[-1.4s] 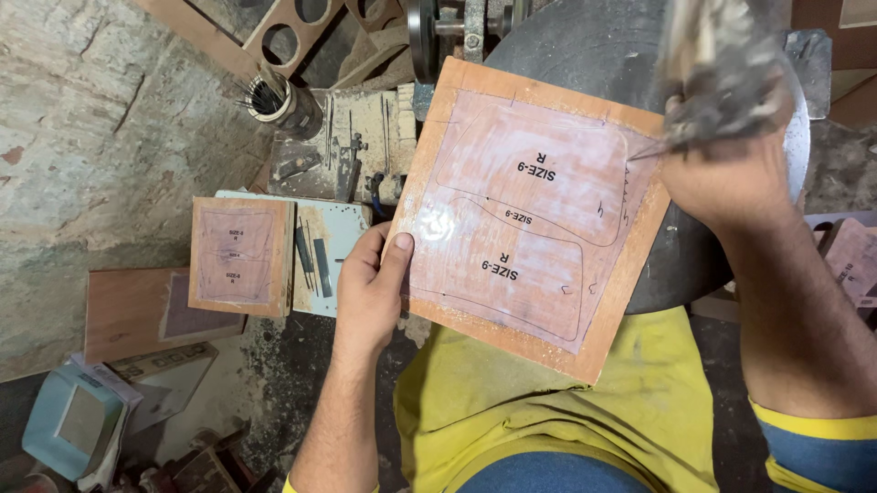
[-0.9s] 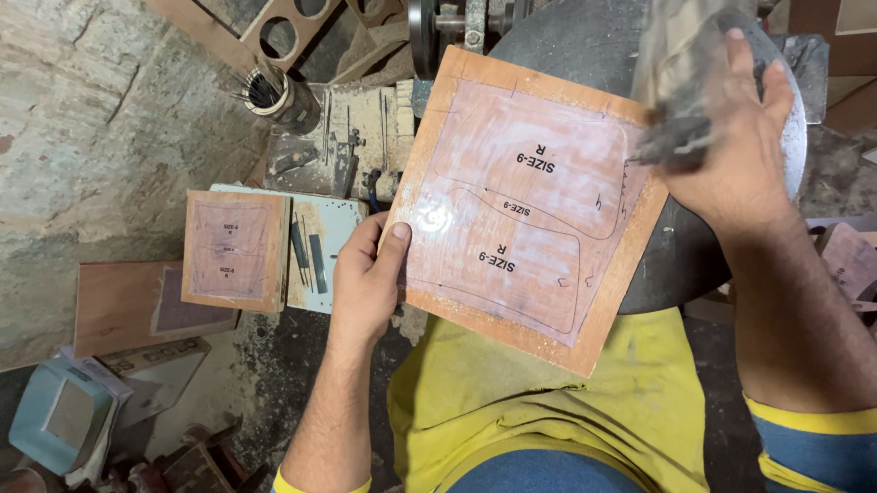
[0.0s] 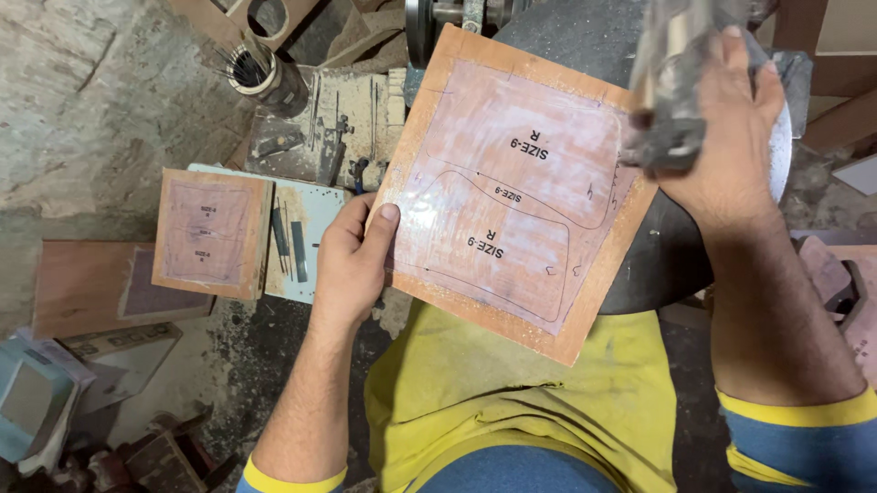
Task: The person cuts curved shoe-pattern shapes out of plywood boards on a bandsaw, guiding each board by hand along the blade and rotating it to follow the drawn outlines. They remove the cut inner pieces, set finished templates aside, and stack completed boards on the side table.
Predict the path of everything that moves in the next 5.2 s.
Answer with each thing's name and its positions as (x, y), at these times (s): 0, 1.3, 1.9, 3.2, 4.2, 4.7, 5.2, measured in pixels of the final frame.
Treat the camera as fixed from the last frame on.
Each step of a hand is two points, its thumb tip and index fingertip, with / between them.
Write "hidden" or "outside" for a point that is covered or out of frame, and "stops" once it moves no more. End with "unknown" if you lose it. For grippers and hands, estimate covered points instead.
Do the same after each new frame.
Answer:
plywood board with SIZE-9 patterns: (518, 192) (519, 182) (523, 174) (520, 166) (521, 179) (516, 170) (516, 170)
left hand: (390, 208)/(397, 202) (395, 198)/(401, 192) (394, 193)/(403, 188) (433, 206)/(410, 183) (429, 222)/(410, 197) stops
right hand: (655, 129)/(656, 100) (704, 59)/(719, 30) (734, 30)/(744, 8) (721, 44)/outside (644, 176)/(639, 148) (645, 161)/(650, 136) (631, 187)/(636, 178)

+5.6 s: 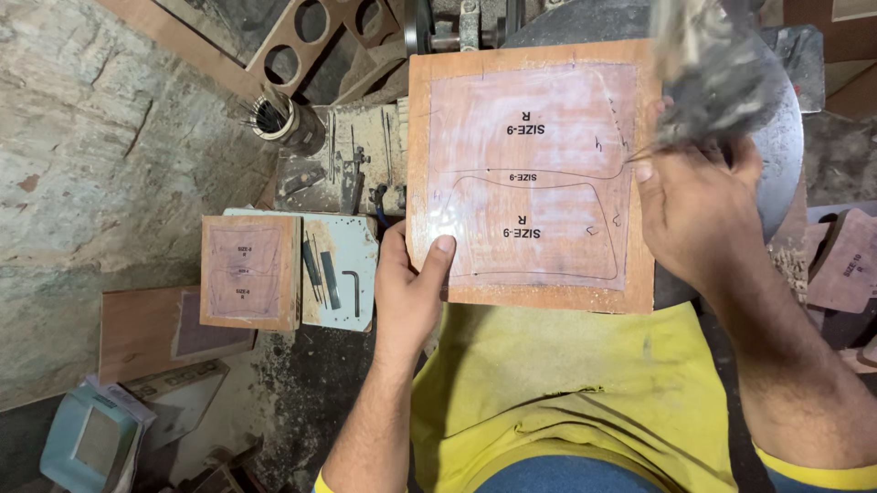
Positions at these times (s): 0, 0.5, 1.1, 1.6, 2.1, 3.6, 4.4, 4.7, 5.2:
plywood board with SIZE-9 patterns: (532, 178) (532, 182) (540, 194) (547, 209) (548, 219) (594, 247) (617, 242) (622, 239) (624, 236)
left hand: (448, 240)/(426, 222) (521, 191)/(512, 119) (588, 151)/(612, 112) (580, 157)/(600, 113) (577, 164)/(587, 119) (559, 195)/(555, 139) (568, 208)/(545, 150) (567, 206)/(545, 146) (564, 202)/(550, 146)
right hand: (651, 173)/(658, 121) (649, 165)/(649, 126) (651, 160)/(637, 102) (650, 160)/(646, 143) (657, 234)/(676, 195) (696, 178)/(685, 145) (690, 151)/(673, 136) (685, 132)/(687, 105) (699, 128)/(692, 89)

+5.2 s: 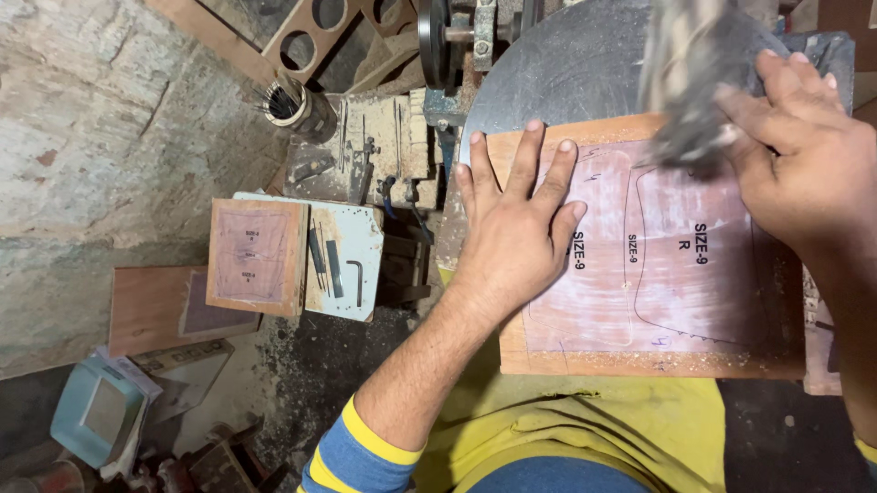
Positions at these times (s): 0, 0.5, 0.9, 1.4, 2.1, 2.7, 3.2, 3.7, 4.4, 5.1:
plywood board with SIZE-9 patterns: (641, 246) (644, 238) (645, 235) (651, 238) (650, 221) (651, 233) (652, 224) stops
left hand: (579, 207)/(568, 146) (579, 197)/(570, 139) (581, 195)/(571, 137) (582, 202)/(569, 143) (581, 181)/(570, 125) (580, 202)/(564, 143) (580, 194)/(563, 135) (585, 196)/(568, 136) (588, 199)/(568, 139) (586, 191)/(570, 132)
right hand: (733, 135)/(729, 92) (721, 117)/(717, 98) (754, 123)/(725, 90) (755, 123)/(733, 92) (758, 91)/(730, 61) (723, 117)/(718, 88) (724, 92)/(722, 60) (744, 87)/(736, 54) (734, 121)/(736, 87) (715, 130)/(714, 105)

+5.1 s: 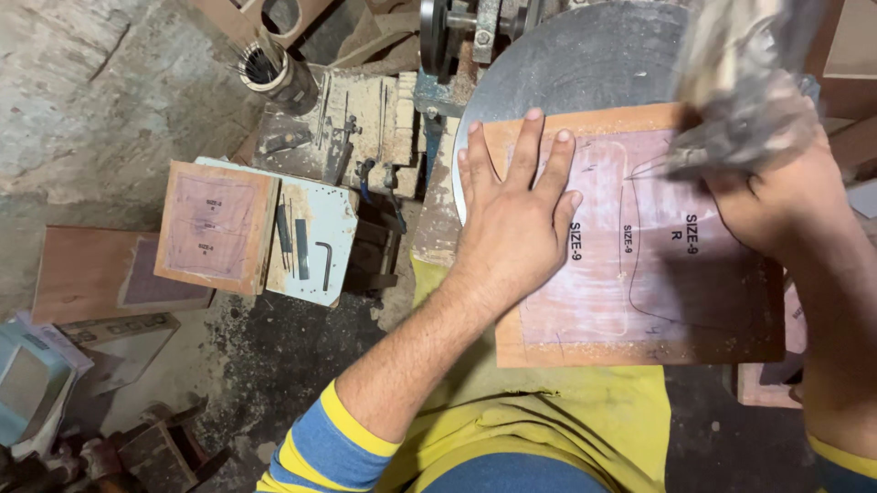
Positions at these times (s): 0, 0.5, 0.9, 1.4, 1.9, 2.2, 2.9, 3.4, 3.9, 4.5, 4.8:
plywood board with SIZE-9 patterns: (633, 237) (635, 226) (638, 220) (641, 215) (640, 209) (640, 207) (642, 200) (644, 195) (643, 190) stops
left hand: (573, 200)/(564, 140) (579, 183)/(574, 121) (584, 175)/(578, 113) (586, 169)/(581, 109) (587, 160)/(587, 99) (587, 155)/(590, 95) (593, 143)/(595, 83) (598, 139)/(600, 80) (597, 135)/(600, 76) (600, 130)/(603, 69) (602, 126)/(606, 64)
right hand: (696, 155)/(697, 132) (725, 143)/(717, 103) (725, 143)/(690, 136) (738, 135)/(734, 96) (755, 150)/(730, 101) (748, 130)/(747, 84) (753, 126)/(747, 92) (747, 120)/(756, 79) (735, 113)/(742, 98) (741, 113)/(755, 64) (744, 103)/(739, 78)

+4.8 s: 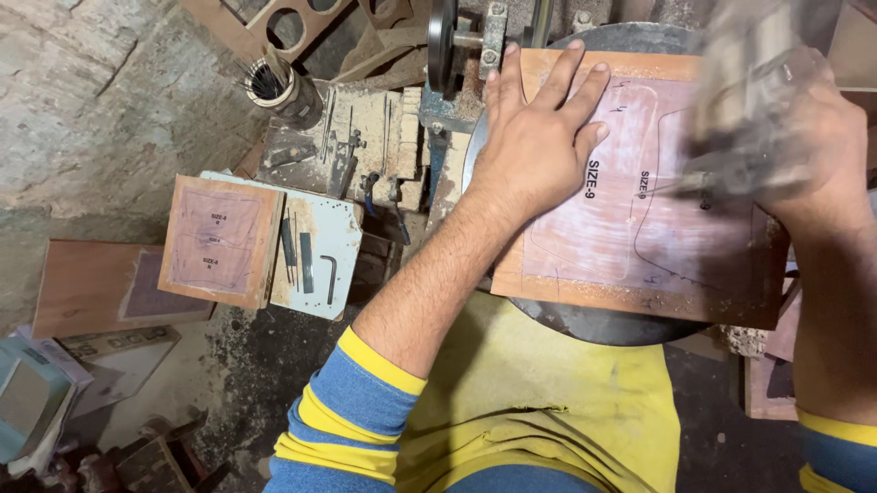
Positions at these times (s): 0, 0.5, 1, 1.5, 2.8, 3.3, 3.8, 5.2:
plywood board with SIZE-9 patterns: (644, 185) (646, 178) (643, 174) (644, 169) (637, 160) (646, 151) (673, 135) (636, 159)
cut-out pink shoe-pattern piece: hidden hidden hidden hidden hidden (593, 153) (560, 119) (216, 249)
left hand: (601, 128)/(603, 69) (605, 122)/(608, 62) (603, 117)/(605, 60) (602, 118)/(620, 75) (571, 140)/(531, 45) (563, 192)/(513, 78) (612, 239)/(546, 142) (277, 234)/(199, 238)
right hand: (739, 104)/(734, 80) (744, 99)/(761, 55) (739, 96)/(760, 53) (763, 86)/(770, 45) (722, 274)/(787, 202) (650, 292)/(755, 204) (671, 288)/(779, 204) (666, 308)/(682, 273)

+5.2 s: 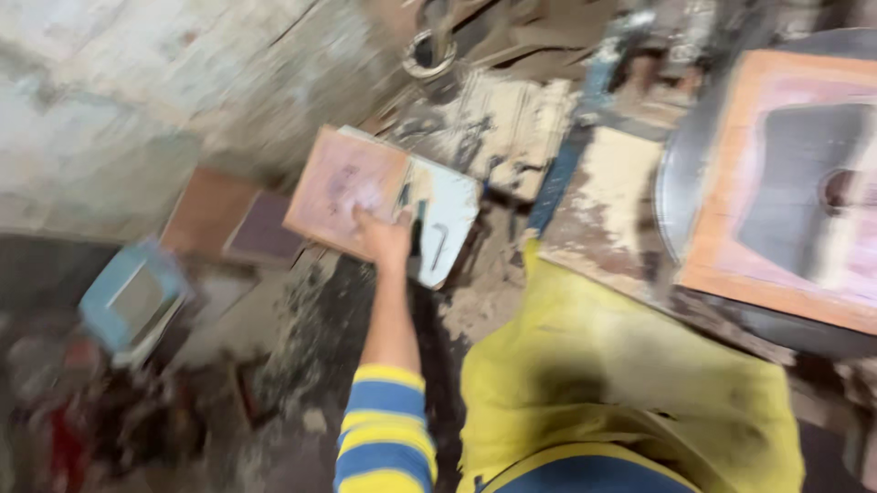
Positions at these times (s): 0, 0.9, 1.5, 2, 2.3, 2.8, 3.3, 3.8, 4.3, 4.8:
plywood board with SIZE-9 patterns: (809, 192) (850, 200) (875, 202) (875, 202) (875, 202) (875, 202) outside outside outside (812, 126)
cut-out pink shoe-pattern piece: (367, 200) (396, 224) stops
left hand: (413, 199)/(344, 189) (724, 191)/(739, 125) (855, 204)/(847, 151) outside/(858, 205) outside/(871, 199) outside/(874, 197) (782, 222)/(710, 133) (746, 202)/(718, 155) (747, 165)/(709, 109) (647, 148)/(625, 94)
right hand: (815, 357)/(841, 323) (782, 384)/(818, 282) outside outside outside outside outside outside outside outside

